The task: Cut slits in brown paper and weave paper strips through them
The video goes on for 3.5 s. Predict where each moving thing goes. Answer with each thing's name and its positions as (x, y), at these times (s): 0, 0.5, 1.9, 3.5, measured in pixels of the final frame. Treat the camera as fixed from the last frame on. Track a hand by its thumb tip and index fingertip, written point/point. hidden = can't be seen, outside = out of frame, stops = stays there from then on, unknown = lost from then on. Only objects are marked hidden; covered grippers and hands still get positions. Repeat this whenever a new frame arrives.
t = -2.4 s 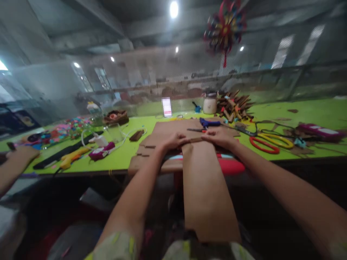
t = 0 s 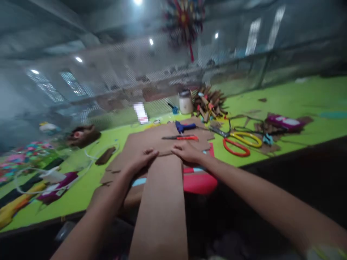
long brown paper strip with pleated end: (162, 202) (165, 181) (174, 156) (166, 178)
white water bottle with grey flip lid: (185, 103) (185, 103) (182, 105) (182, 128)
left hand: (160, 152)/(155, 159) (162, 154)/(160, 157) (166, 160)/(166, 162) (157, 151)/(156, 157)
right hand: (173, 150)/(177, 155) (169, 154)/(173, 157) (176, 96)/(185, 89) (171, 127)/(181, 96)

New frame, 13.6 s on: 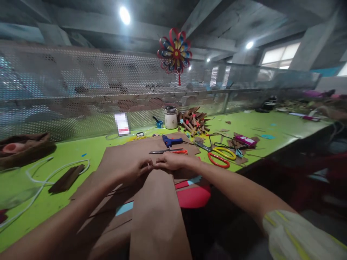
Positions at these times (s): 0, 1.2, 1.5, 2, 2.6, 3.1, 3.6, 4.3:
long brown paper strip with pleated end: (157, 213) (168, 198) (172, 195) (170, 191) (171, 195) (170, 206) (173, 208) (169, 208)
left hand: (154, 167)/(149, 171) (146, 164)/(140, 172) (146, 163)/(143, 169) (151, 166)/(150, 169) (143, 154)/(146, 156) (150, 167)/(149, 171) (148, 170)/(149, 170) (146, 173)/(146, 177)
right hand: (155, 168)/(161, 171) (163, 152)/(168, 156) (164, 146)/(162, 146) (162, 163)/(149, 158) (161, 157)/(163, 160) (162, 163)/(163, 166) (165, 164)/(164, 167) (169, 165)/(167, 169)

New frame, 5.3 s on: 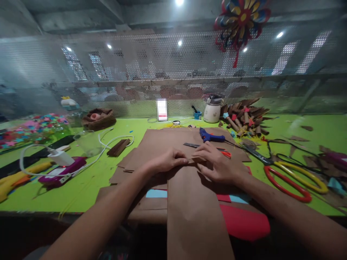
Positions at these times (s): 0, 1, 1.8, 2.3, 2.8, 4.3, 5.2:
long brown paper strip with pleated end: (194, 211) (211, 205) (208, 193) (208, 189) (222, 185) (193, 205) (199, 203)
left hand: (191, 163)/(190, 167) (188, 164)/(185, 170) (187, 157)/(180, 166) (183, 152)/(176, 161) (189, 161)/(185, 169) (187, 157)/(186, 159) (183, 158)/(183, 161)
right hand: (199, 164)/(194, 160) (202, 159)/(201, 160) (207, 150)/(205, 152) (208, 144)/(205, 148) (211, 164)/(195, 151) (197, 158)/(197, 161) (195, 158)/(196, 162)

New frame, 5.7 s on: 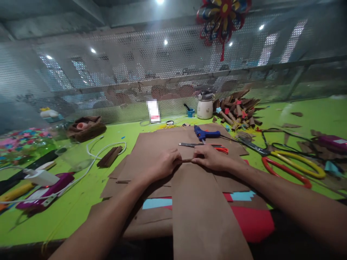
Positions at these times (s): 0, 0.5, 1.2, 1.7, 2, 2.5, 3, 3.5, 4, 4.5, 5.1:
long brown paper strip with pleated end: (203, 209) (203, 210) (201, 206) (201, 205) (193, 204) (196, 203) (196, 200) (197, 203) (202, 200) (209, 194) (217, 194)
left hand: (180, 160)/(180, 164) (173, 164)/(175, 166) (179, 158)/(176, 166) (184, 161)/(175, 170) (184, 163)/(177, 170) (187, 165)/(184, 171) (185, 163)/(182, 168) (189, 164)/(190, 169) (186, 161)/(181, 168) (182, 161)/(174, 168) (180, 160)/(174, 167)
right hand: (193, 160)/(195, 162) (201, 159)/(201, 163) (203, 159)/(203, 164) (202, 158)/(204, 165) (199, 161)/(195, 157) (195, 160)/(200, 165) (197, 159)/(199, 161) (192, 163)/(194, 167) (196, 154)/(199, 160) (199, 147)/(202, 155) (204, 144)/(202, 149)

